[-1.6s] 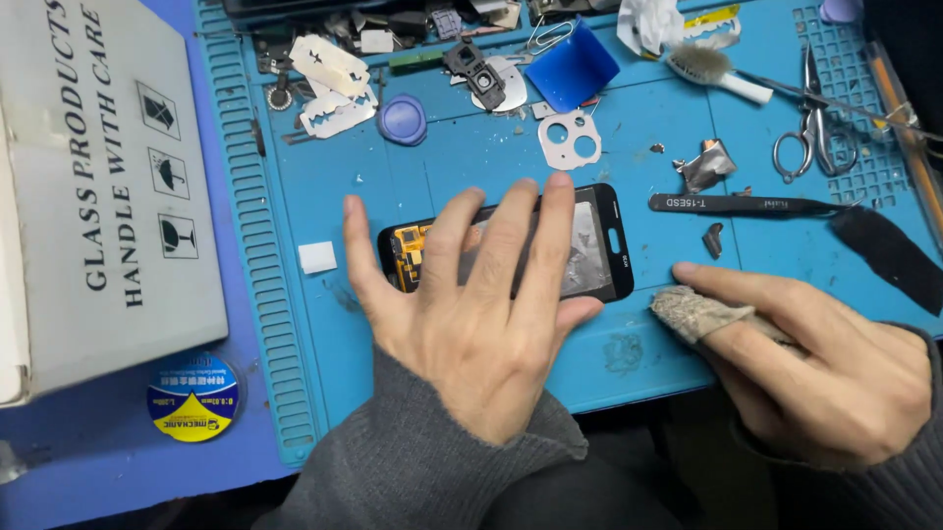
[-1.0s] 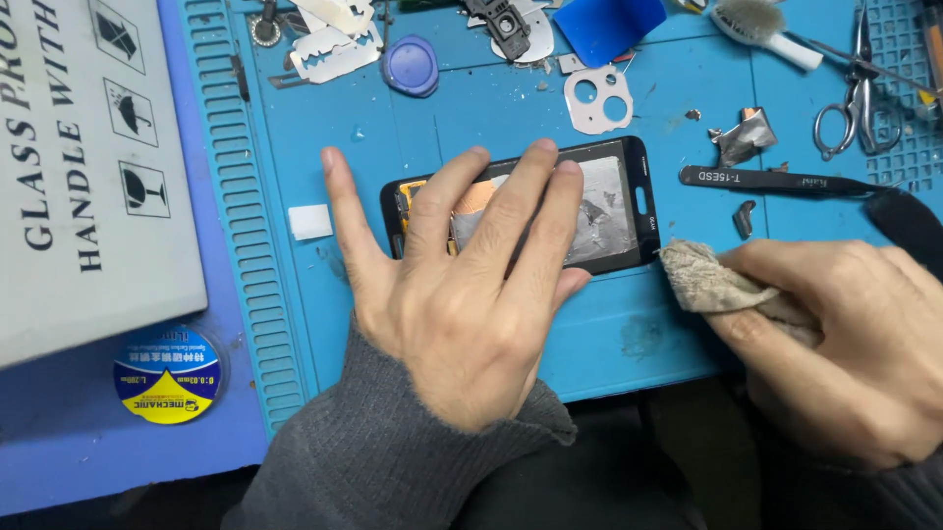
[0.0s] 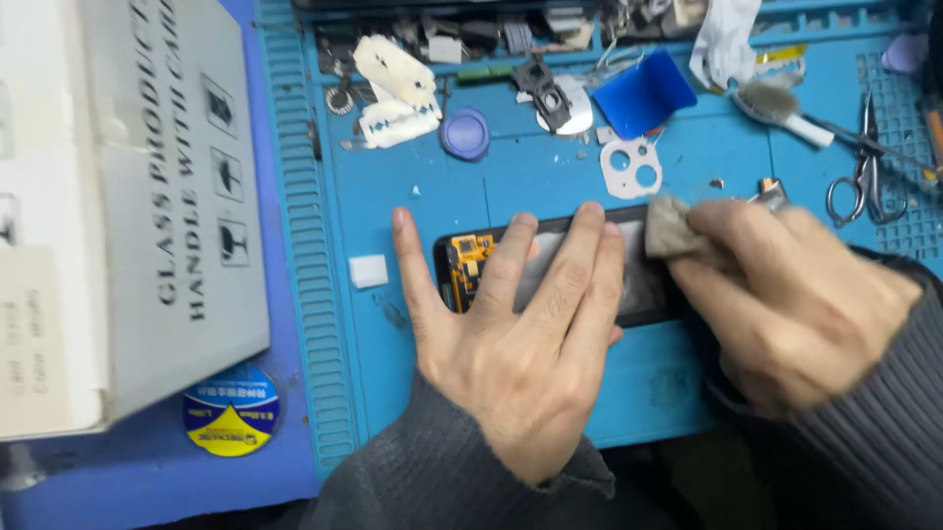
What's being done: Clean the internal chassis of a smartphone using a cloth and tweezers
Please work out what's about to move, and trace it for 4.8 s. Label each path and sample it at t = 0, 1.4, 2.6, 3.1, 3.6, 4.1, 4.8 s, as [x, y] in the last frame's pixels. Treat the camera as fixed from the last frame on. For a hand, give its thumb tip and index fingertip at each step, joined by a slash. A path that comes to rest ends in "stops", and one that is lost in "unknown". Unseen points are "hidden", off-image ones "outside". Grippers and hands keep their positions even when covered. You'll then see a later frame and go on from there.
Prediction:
black smartphone screen assembly: [563, 275] [577, 291] [586, 294] [581, 297] [576, 296] [569, 301] [566, 299]
beige cleaning cloth: [676, 231] [673, 220] [705, 252] [709, 247] [703, 243] [688, 242] [776, 333]
left hand: [620, 304]/[615, 230] [627, 339]/[649, 247] [636, 322]/[651, 245] [640, 334]/[652, 244] [635, 329]/[637, 241] [628, 343]/[636, 246] [640, 310]/[624, 241]
right hand: [714, 272]/[674, 247] [723, 265]/[677, 253] [765, 270]/[713, 264] [751, 251]/[725, 264] [746, 240]/[724, 271] [723, 248]/[704, 265] [774, 395]/[719, 350]

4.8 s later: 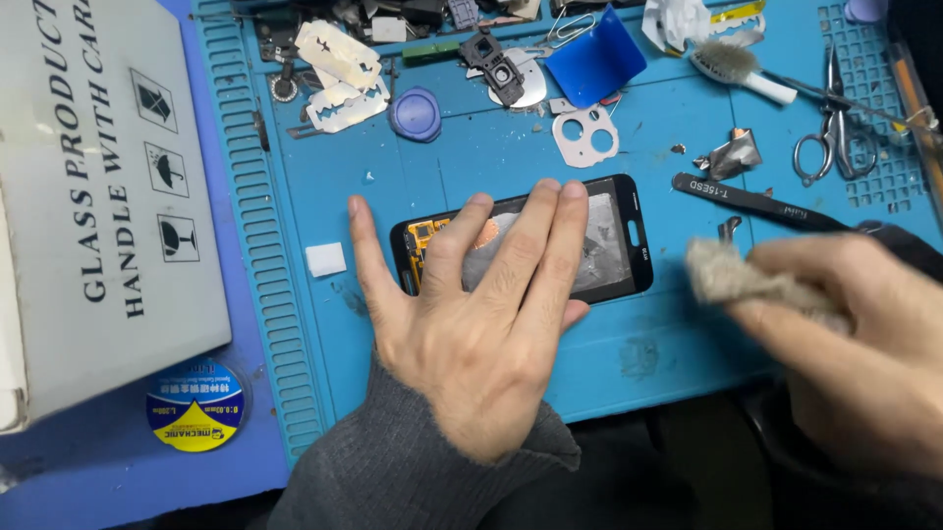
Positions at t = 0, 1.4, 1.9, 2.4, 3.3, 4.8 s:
black smartphone screen assembly: [522, 252] [553, 294] [509, 344] [495, 341] [491, 302] [613, 326]
beige cleaning cloth: [737, 277] [754, 309] [761, 320] [769, 326] [809, 326] [679, 372]
left hand: [597, 259]/[572, 187] [626, 289]/[617, 281] [562, 389]/[575, 384] [550, 418]/[565, 389] [544, 354]/[414, 199] [695, 387]/[639, 273]
right hand: [735, 338]/[683, 299] [716, 346]/[747, 317] [716, 343]/[753, 326] [753, 361]/[738, 332] [786, 368]/[768, 309] [643, 402]/[657, 391]

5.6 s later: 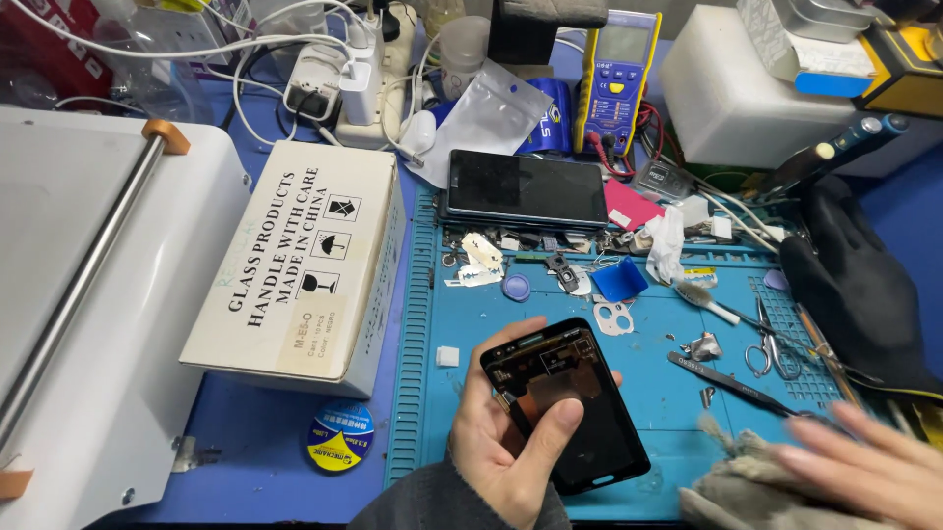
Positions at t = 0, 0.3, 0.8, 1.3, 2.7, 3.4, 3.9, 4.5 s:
black smartphone screen assembly: [566, 408] [563, 405] [550, 416] [538, 401] [531, 393] [543, 389] [560, 400] [543, 385]
beige cleaning cloth: [751, 486] [813, 480] [677, 473] [648, 496] [648, 482] [655, 456] [650, 434] [641, 455]
left hand: [574, 399]/[545, 326] [570, 397]/[535, 324] [569, 392]/[528, 333] [568, 391]/[506, 320] [567, 384]/[499, 320] [580, 368]/[515, 303] [595, 383]/[532, 329] [581, 369]/[512, 313]
right hand: outside/[783, 448] [886, 529]/[865, 436] [667, 460]/[659, 450] [648, 498]/[652, 508] [620, 473]/[647, 499] [622, 450]/[635, 458] [618, 429]/[638, 441] [609, 442]/[630, 459]

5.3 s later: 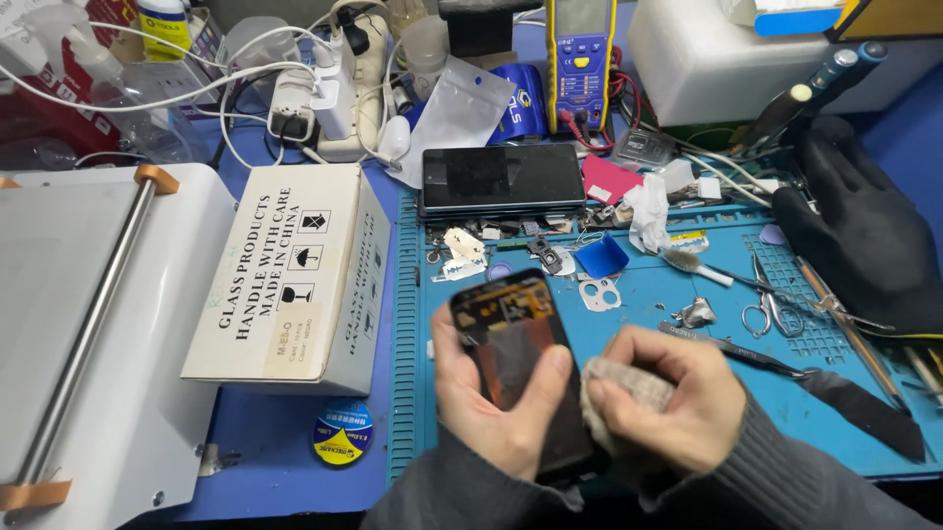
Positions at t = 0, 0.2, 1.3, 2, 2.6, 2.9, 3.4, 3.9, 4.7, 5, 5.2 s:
black smartphone screen assembly: [526, 375] [540, 388] [537, 392] [550, 388] [564, 384] [540, 371] [501, 354] [519, 366] [544, 383] [541, 388] [565, 396]
beige cleaning cloth: [623, 392] [627, 375] [617, 377] [625, 346] [643, 359] [638, 403] [623, 523] [646, 424] [641, 386] [635, 399] [643, 368]
left hand: [555, 345]/[491, 297] [577, 368]/[514, 314] [567, 365]/[505, 317] [581, 367]/[524, 311] [600, 370]/[541, 313] [574, 356]/[515, 304] [523, 332]/[468, 289] [542, 346]/[492, 307] [583, 363]/[518, 310] [576, 367]/[517, 308] [597, 376]/[542, 316]
right hand: [591, 388]/[612, 400] [596, 369]/[614, 380] [588, 370]/[606, 384] [596, 339]/[613, 351] [618, 356]/[636, 364] [609, 400]/[635, 414] outside [608, 426]/[637, 446] [611, 383]/[635, 398] [605, 399]/[631, 413] [615, 361]/[635, 381]

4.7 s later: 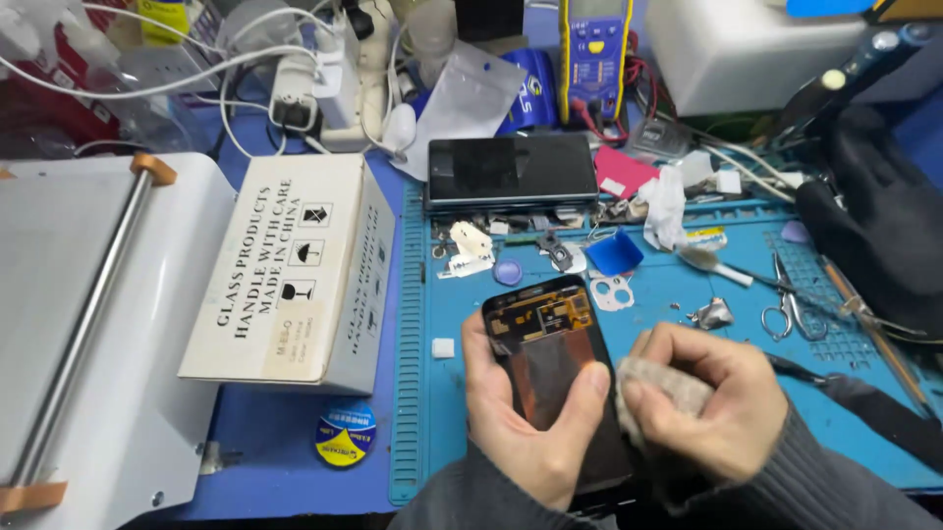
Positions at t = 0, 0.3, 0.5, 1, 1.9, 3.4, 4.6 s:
black smartphone screen assembly: [557, 386] [554, 391] [579, 401] [585, 409] [586, 414] [588, 405] [592, 404]
beige cleaning cloth: [659, 390] [651, 404] [660, 371] [666, 368] [672, 366] [668, 339] [679, 364]
left hand: [600, 367]/[530, 309] [591, 369]/[529, 307] [614, 380]/[556, 315] [624, 390]/[565, 324] [628, 401]/[573, 331] [629, 391]/[572, 329] [633, 391]/[578, 324]
right hand: [626, 386]/[652, 402] [620, 403]/[648, 417] [631, 363]/[652, 384] [640, 365]/[661, 380] [640, 365]/[666, 380] [638, 336]/[663, 351] [650, 368]/[676, 376]

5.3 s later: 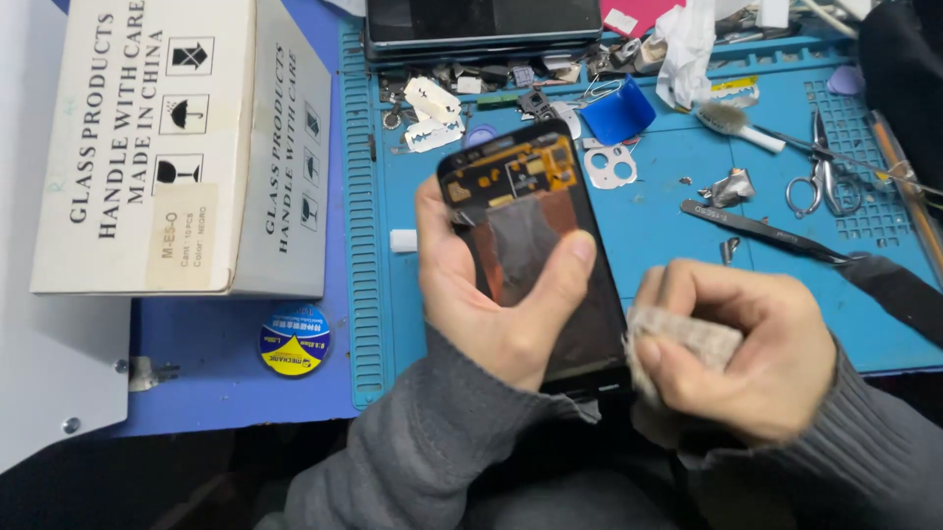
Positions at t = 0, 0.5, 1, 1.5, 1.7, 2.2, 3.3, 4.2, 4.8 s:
black smartphone screen assembly: [535, 265] [535, 254] [561, 273] [599, 322] [549, 292] [591, 319] [595, 337] [586, 329] [619, 350]
beige cleaning cloth: [678, 346] [751, 329] [699, 307] [701, 242] [674, 320] [704, 284] [714, 295] [698, 318] [743, 255]
left hand: [584, 241]/[507, 179] [566, 224]/[498, 175] [609, 241]/[541, 172] [655, 303]/[588, 213] [600, 262]/[518, 183] [648, 304]/[581, 216] [654, 330]/[600, 230] [642, 328]/[583, 228] [686, 350]/[624, 240]
right hand: [637, 343]/[680, 358] [723, 316]/[747, 345] [650, 302]/[688, 329] [660, 237]/[689, 259] [634, 320]/[662, 339] [663, 282]/[697, 299] [677, 297]/[705, 306] [657, 321]/[690, 333] [699, 244]/[734, 271]

